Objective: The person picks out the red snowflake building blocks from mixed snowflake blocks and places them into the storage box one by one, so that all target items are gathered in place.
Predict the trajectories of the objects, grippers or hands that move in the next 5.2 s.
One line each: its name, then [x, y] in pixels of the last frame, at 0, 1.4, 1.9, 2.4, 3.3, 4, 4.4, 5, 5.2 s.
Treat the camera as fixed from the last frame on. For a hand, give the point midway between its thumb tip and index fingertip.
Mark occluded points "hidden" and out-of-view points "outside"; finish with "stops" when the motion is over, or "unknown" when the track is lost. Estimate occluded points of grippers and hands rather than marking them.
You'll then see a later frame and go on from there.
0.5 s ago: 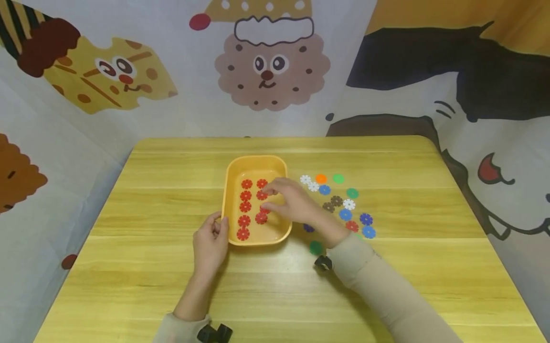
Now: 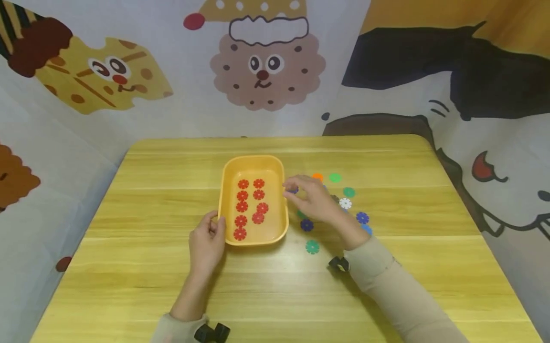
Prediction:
right hand: [283, 192] [286, 188] [302, 189] [313, 196] [336, 211] [351, 229] [350, 227] [346, 222] [345, 222]

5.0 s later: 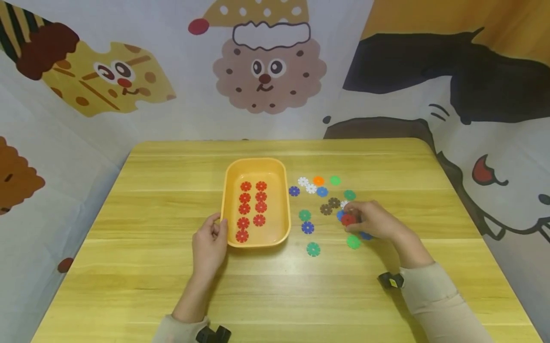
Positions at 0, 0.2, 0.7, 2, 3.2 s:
red snowflake block: [348, 220] [347, 220] [348, 221] [298, 206] [257, 226]
right hand: [347, 224] [346, 224] [346, 226] [294, 211] [257, 234]

